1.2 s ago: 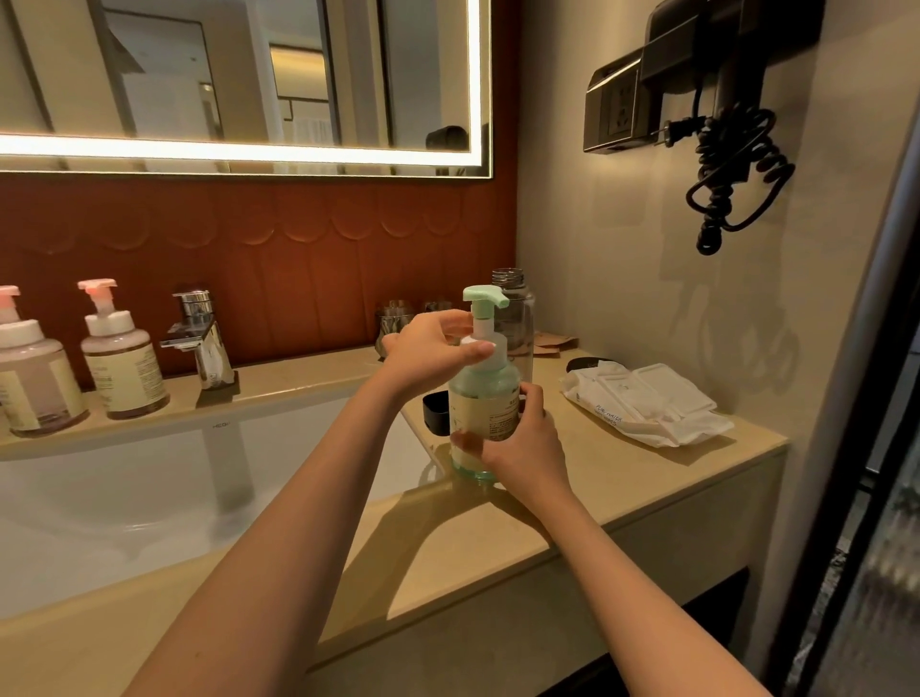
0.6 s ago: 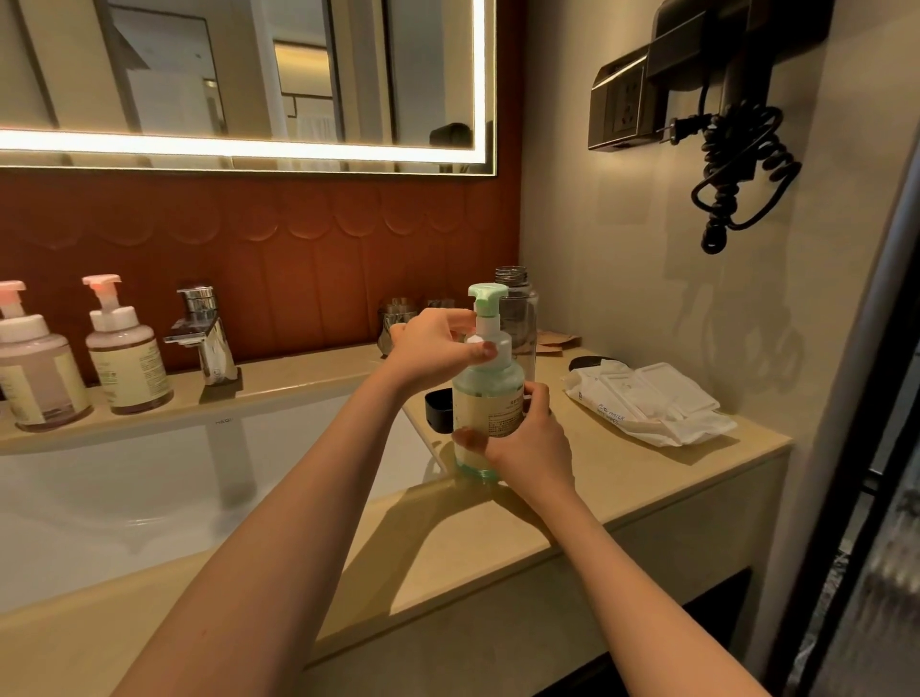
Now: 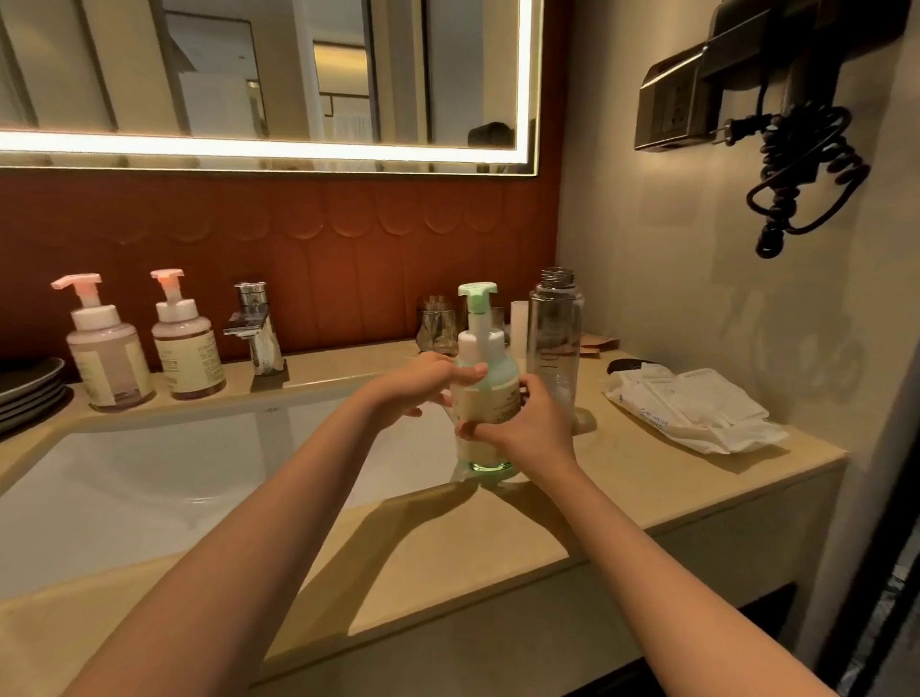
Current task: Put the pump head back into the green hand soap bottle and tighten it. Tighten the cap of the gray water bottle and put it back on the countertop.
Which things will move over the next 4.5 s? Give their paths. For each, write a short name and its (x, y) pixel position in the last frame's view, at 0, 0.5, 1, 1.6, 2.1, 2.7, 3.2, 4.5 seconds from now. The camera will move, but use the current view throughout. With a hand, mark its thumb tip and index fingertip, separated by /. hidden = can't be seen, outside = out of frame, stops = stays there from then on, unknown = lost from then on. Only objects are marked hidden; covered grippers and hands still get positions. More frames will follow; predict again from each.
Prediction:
green hand soap bottle: (487, 407) (348, 348) (328, 334) stops
green pump head: (479, 308) (339, 268) (319, 275) stops
gray water bottle: (555, 342) (555, 342) (555, 342) (555, 342) (555, 342) (555, 342) (547, 354) (539, 356)
black bottle cap: (486, 407) (486, 407) (486, 407) (486, 407) (486, 407) (486, 407) (495, 370) (541, 279)
left hand: (489, 369)/(472, 374) (345, 305)/(337, 343) (337, 320)/(322, 327) (331, 332)/(300, 321) (382, 356)/(379, 327) (509, 417)/(469, 373) (508, 384)/(481, 331) (586, 234)/(548, 233)
right hand: (456, 423)/(500, 377) (324, 363)/(362, 335) (312, 349)/(342, 325) (339, 354)/(364, 318) (413, 340)/(405, 330) (563, 356)/(607, 323) (520, 379)/(567, 352) (518, 380)/(554, 353)

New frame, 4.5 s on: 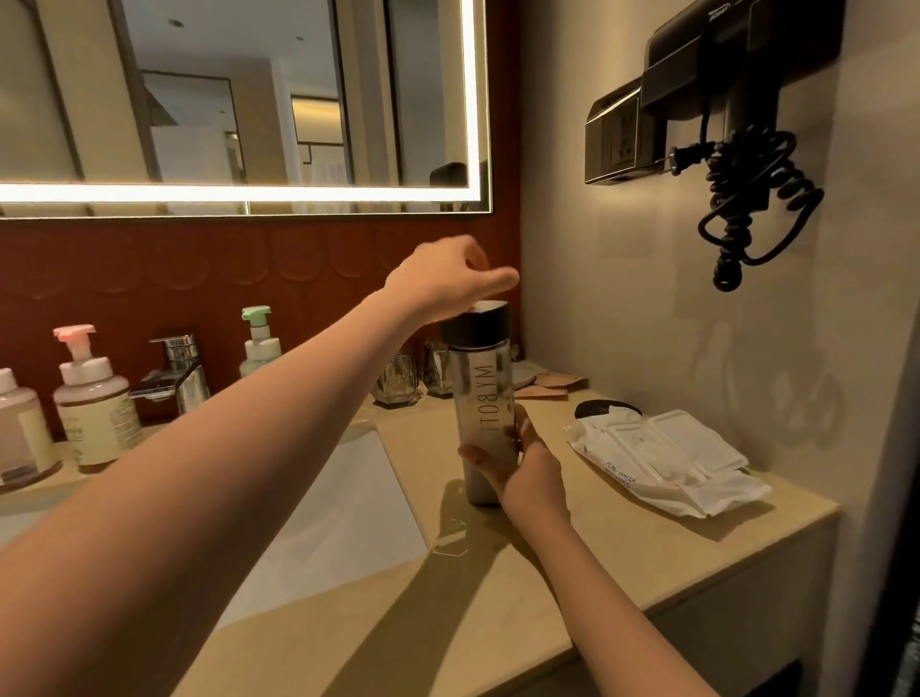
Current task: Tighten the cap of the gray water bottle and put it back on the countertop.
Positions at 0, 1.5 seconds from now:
gray water bottle: (484, 410) (511, 389)
black bottle cap: (476, 325) (509, 314)
left hand: (522, 273)/(487, 272) (504, 399)/(486, 373)
right hand: (461, 439)/(506, 403) (502, 434)/(526, 397)

